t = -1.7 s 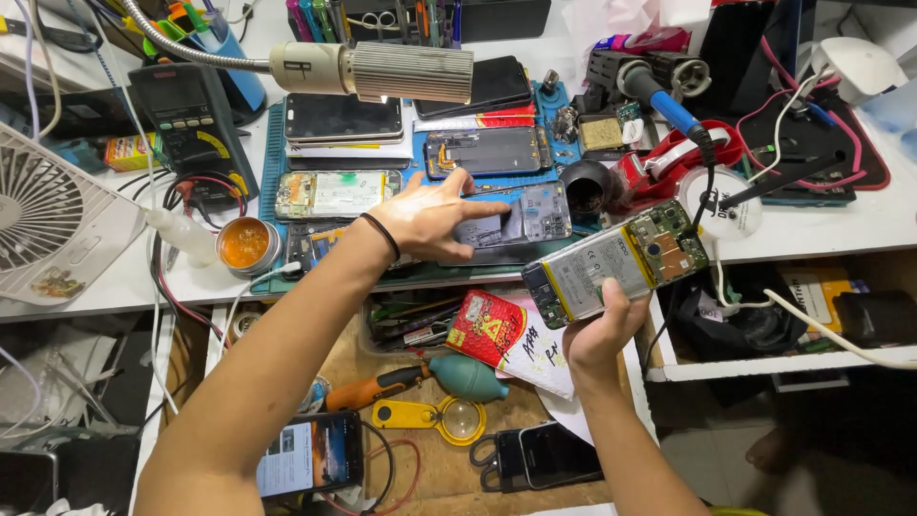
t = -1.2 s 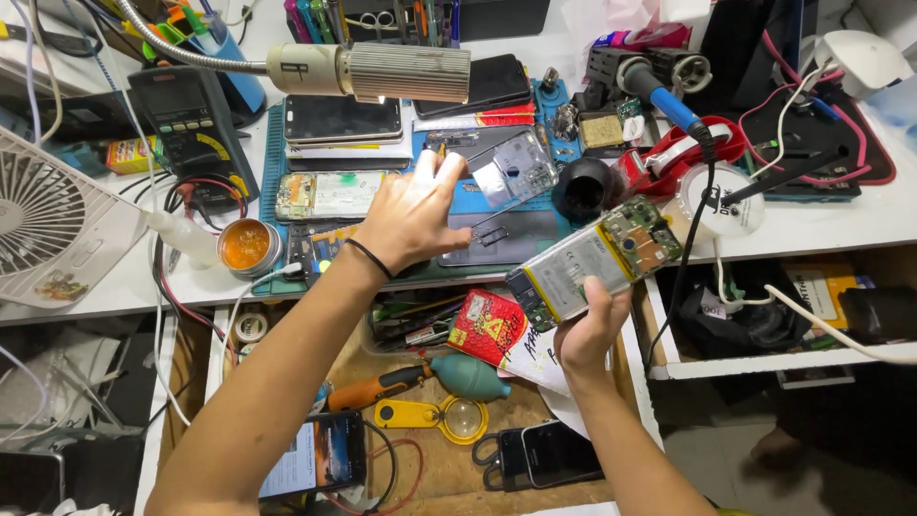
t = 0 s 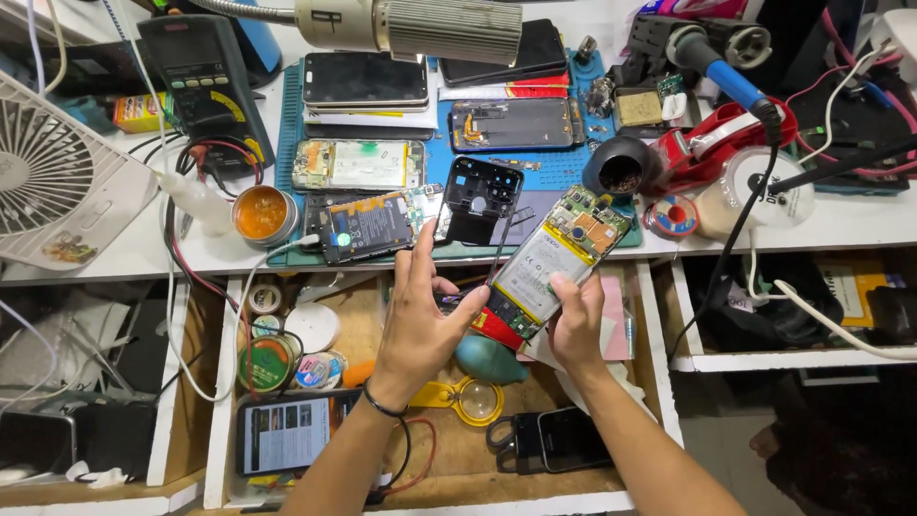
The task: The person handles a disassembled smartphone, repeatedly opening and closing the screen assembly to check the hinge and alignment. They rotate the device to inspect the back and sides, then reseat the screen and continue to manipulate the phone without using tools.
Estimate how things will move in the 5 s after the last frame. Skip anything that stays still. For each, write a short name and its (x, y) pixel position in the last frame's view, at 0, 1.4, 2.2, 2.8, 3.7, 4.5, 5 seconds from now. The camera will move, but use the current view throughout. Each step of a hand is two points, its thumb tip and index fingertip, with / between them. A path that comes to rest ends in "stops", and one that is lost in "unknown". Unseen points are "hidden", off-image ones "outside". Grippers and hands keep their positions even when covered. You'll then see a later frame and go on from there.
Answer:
opened smartphone with yellow-edged battery: (555, 264) (557, 265) (560, 281) (578, 300) (529, 275) (528, 276) (522, 282)
black phone housing frame: (474, 232) (411, 214) (432, 225) (426, 228) (482, 244) (517, 273) (518, 276)
left hand: (484, 292)/(430, 221) (393, 284)/(393, 278) (401, 273)/(428, 283) (402, 273)/(430, 270) (478, 296)/(451, 236) (525, 332)/(480, 253) (518, 334)/(475, 254)
right hand: (557, 275)/(558, 253) (569, 276)/(568, 245) (579, 285)/(542, 268) (592, 296)/(557, 273) (529, 289)/(529, 285) (520, 303)/(515, 269) (525, 311)/(506, 271)

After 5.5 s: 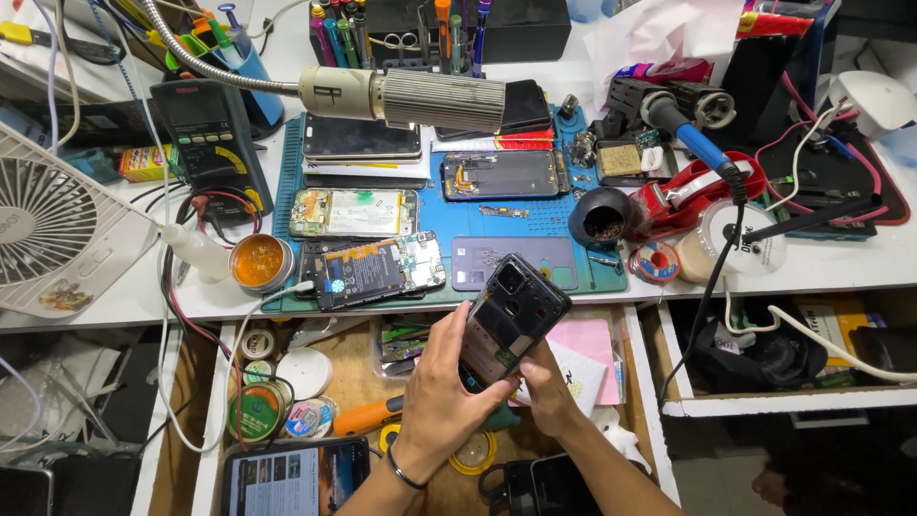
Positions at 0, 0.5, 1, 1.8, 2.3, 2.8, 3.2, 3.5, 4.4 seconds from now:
opened smartphone with yellow-edged battery: (513, 330) (505, 320) (506, 320) (567, 286) (568, 286) (549, 294) (512, 321) stops
black phone housing frame: (509, 324) (502, 317) (505, 317) (398, 270) (379, 275) (509, 325) stops
left hand: (512, 377)/(465, 300) (510, 378)/(470, 298) (512, 377)/(468, 297) (430, 354)/(389, 272) (393, 349)/(377, 278) (516, 375)/(460, 301) (507, 372)/(462, 295) stops
right hand: (521, 360)/(491, 324) (515, 363)/(493, 323) (511, 352)/(500, 319) (584, 307)/(579, 272) (579, 309)/(572, 281) (546, 330)/(540, 304) (514, 349)/(509, 315) (517, 351)/(514, 316) (509, 352)/(494, 318)

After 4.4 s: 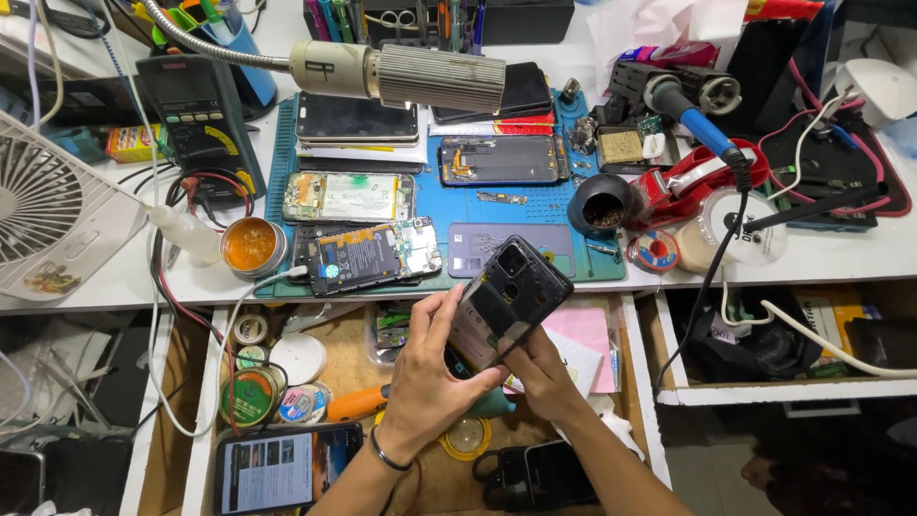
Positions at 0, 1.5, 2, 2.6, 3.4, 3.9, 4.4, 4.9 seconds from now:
opened smartphone with yellow-edged battery: (509, 310) (503, 309) (500, 309) (499, 314) (494, 311) (490, 326) (501, 335) (458, 376)
black phone housing frame: (506, 307) (504, 306) (501, 306) (500, 311) (494, 309) (490, 323) (502, 330) (458, 371)
left hand: (502, 367)/(460, 284) (509, 385)/(460, 288) (493, 366)/(456, 287) (495, 365)/(460, 285) (503, 338)/(461, 267) (456, 323)/(461, 280) (463, 344)/(471, 323) (416, 312)/(433, 293)
right hand: (503, 340)/(489, 306) (523, 327)/(494, 301) (505, 359)/(502, 311) (500, 358)/(488, 312) (491, 356)/(477, 327) (498, 354)/(481, 318) (526, 361)/(497, 321) (490, 395)/(458, 365)

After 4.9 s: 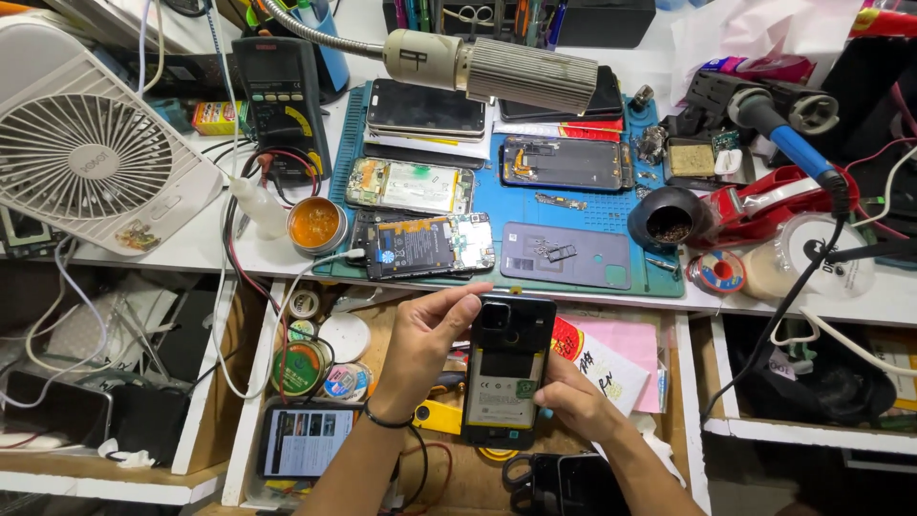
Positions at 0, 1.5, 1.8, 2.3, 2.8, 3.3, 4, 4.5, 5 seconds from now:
opened smartphone with yellow-edged battery: (509, 371) (532, 370) (540, 369) (556, 382) (556, 372) (574, 359) (589, 349) (618, 345) (593, 363)
black phone housing frame: (509, 367) (532, 365) (540, 365) (556, 377) (558, 368) (576, 355) (590, 345) (618, 342) (593, 359)
left hand: (476, 303)/(492, 286) (503, 292)/(514, 286) (521, 292)/(534, 287) (546, 313)/(560, 313) (631, 311)/(621, 318) (576, 281)/(581, 285) (569, 301)/(577, 282) (623, 436)/(562, 423) (592, 301)/(591, 249)
right hand: (537, 395)/(506, 361) (582, 327)/(521, 348) (594, 337)/(533, 374) (601, 362)/(560, 401) (615, 342)/(557, 378) (638, 328)/(570, 333) (646, 317)/(583, 305) (645, 304)/(613, 341) (641, 311)/(588, 315)

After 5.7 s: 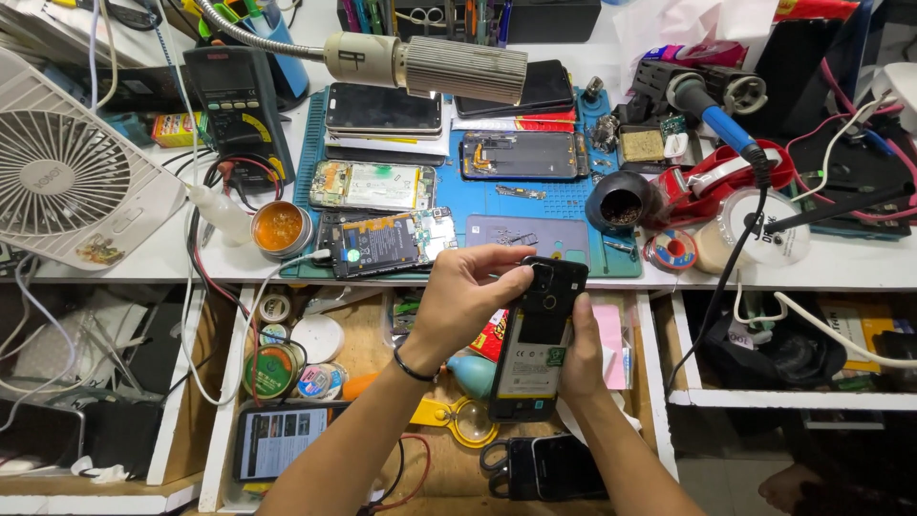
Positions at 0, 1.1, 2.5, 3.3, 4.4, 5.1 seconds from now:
opened smartphone with yellow-edged battery: (539, 338) (578, 328) (541, 326) stops
black phone housing frame: (540, 334) (578, 325) (542, 322) stops
left hand: (531, 274)/(535, 247) (575, 405)/(531, 411) (525, 283)/(531, 266) (524, 265)/(534, 257) (535, 282)/(542, 274) (535, 264)/(542, 250)
right hand: (585, 302)/(542, 281) (591, 286)/(562, 299) (597, 292)/(542, 288) (594, 294)/(536, 303) (604, 288)/(545, 286) (596, 291)/(540, 304)

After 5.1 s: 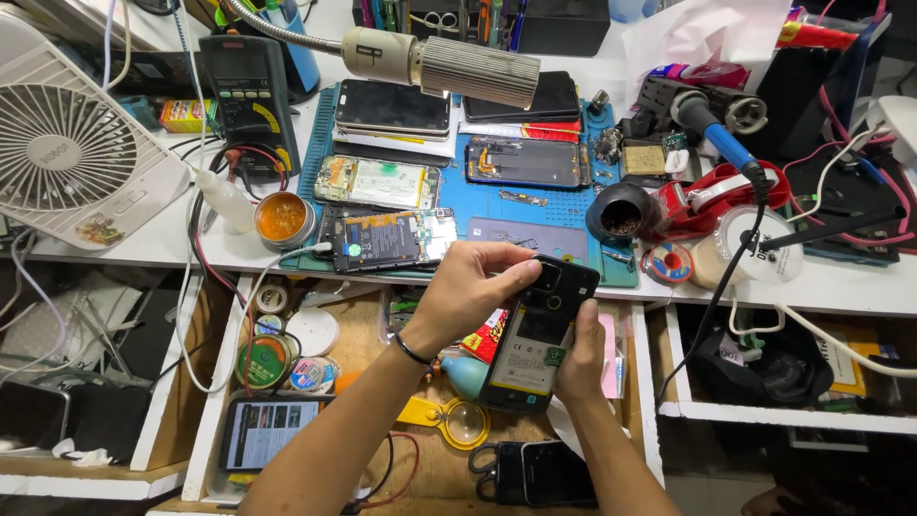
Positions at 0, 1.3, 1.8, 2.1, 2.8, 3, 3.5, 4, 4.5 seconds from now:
opened smartphone with yellow-edged battery: (540, 334) (574, 318) (579, 319) (572, 326) (586, 327) (586, 327) (583, 322) (587, 316) (576, 304)
black phone housing frame: (542, 330) (576, 315) (580, 316) (573, 323) (587, 325) (587, 325) (584, 319) (590, 313) (579, 301)
left hand: (537, 270)/(544, 256) (548, 356)/(547, 340) (545, 339)/(549, 329) (548, 316)/(554, 310) (547, 348)/(562, 306) (546, 347)/(560, 304) (547, 358)/(540, 298) (525, 357)/(533, 341) (513, 338)/(524, 323)
right hand: (596, 300)/(539, 310) (623, 293)/(571, 302) (631, 294)/(584, 294) (626, 299)/(575, 292) (624, 298)/(575, 308) (626, 298)/(576, 305) (630, 295)/(579, 301) (644, 299)/(588, 283) (638, 300)/(591, 270)

